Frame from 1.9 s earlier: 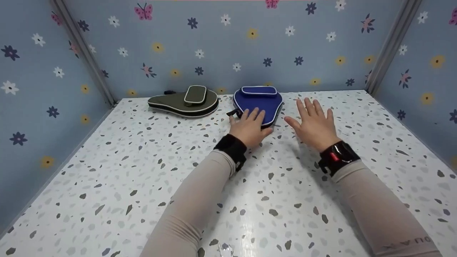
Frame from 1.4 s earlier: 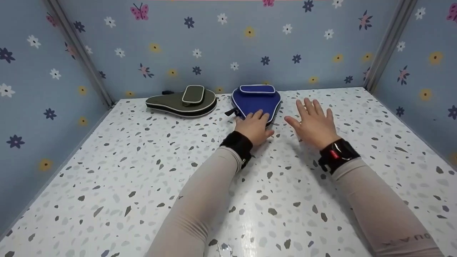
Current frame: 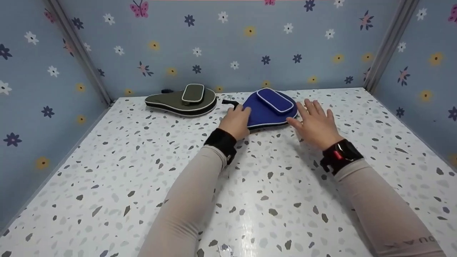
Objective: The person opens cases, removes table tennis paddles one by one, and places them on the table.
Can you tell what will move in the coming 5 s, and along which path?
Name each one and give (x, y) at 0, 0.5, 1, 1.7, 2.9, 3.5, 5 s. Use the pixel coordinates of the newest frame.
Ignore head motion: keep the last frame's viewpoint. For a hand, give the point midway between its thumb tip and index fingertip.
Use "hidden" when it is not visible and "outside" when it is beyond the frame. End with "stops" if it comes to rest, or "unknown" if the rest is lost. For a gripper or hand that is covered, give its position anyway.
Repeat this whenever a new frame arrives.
blue paddle case: (266, 111) (258, 123) (256, 127) (254, 134) (243, 141) (245, 144) (245, 145)
left hand: (243, 117) (225, 129) (219, 132) (217, 133) (258, 125) (252, 137) (251, 140)

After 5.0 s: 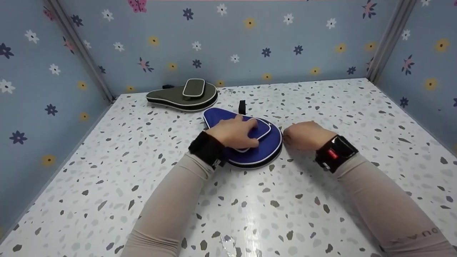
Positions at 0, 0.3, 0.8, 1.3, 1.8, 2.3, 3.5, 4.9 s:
blue paddle case: (246, 138) (246, 139) (246, 139) (246, 138) (247, 136) (250, 134) (249, 133) (251, 129)
left hand: (252, 133) (252, 133) (251, 133) (252, 133) (257, 133) (248, 135) (247, 135) (239, 133)
right hand: (280, 140) (282, 142) (283, 147) (275, 153) (283, 142) (291, 135) (286, 150) (293, 133)

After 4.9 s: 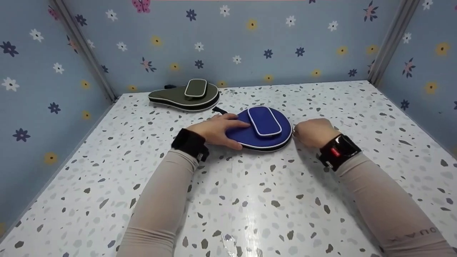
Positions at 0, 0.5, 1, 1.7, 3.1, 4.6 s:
right hand: (294, 133) (291, 138) (283, 141) (284, 134) (296, 132) (287, 142)

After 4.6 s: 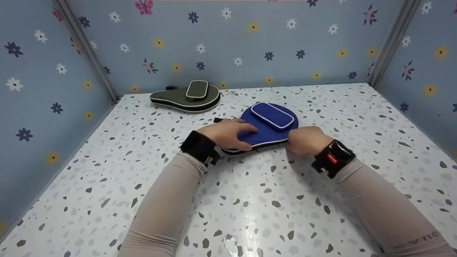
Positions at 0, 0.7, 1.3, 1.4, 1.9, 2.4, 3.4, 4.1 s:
left hand: (250, 137) (253, 136) (259, 150) stops
right hand: (288, 143) (284, 142) (292, 133) (293, 134) (292, 140) (287, 143) (278, 153) (279, 159)

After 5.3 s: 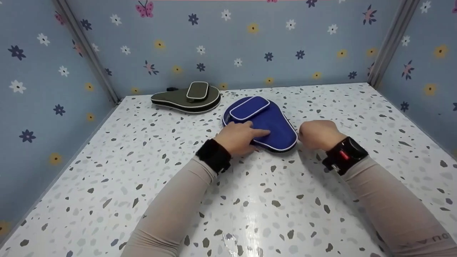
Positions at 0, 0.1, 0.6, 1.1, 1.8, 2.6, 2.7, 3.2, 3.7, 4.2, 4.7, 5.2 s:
blue paddle case: (261, 123) (259, 123) (259, 124) (258, 124) (258, 123) (257, 124) (257, 124) (258, 124) (259, 127) stops
left hand: (259, 138) (258, 138) (256, 138) (255, 137) (255, 137) (256, 137) (255, 137) (257, 136) (257, 130) (253, 128) (265, 122) (269, 132)
right hand: (300, 137) (300, 136) (301, 143) (291, 156) (278, 155) (273, 146) (276, 137) (284, 126) (280, 140) (267, 149) (289, 133) (292, 130)

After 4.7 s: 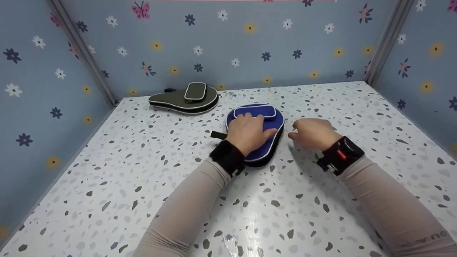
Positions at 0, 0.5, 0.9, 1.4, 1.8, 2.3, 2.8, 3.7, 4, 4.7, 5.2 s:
blue paddle case: (255, 131) (255, 130) (254, 130) (255, 130) (251, 130) (242, 130) stops
red table tennis paddle: hidden hidden hidden (266, 127) (266, 127) (256, 124) (257, 126) (258, 121) (267, 115) (321, 93) (342, 96)
left hand: (263, 122) (267, 132) (262, 130) (254, 120) (236, 107) (214, 105) (204, 112) stops
right hand: (287, 132) (290, 129) (289, 127) (288, 129) (279, 127) (256, 133) (255, 146) (271, 132) (284, 126) (329, 107) (349, 113)

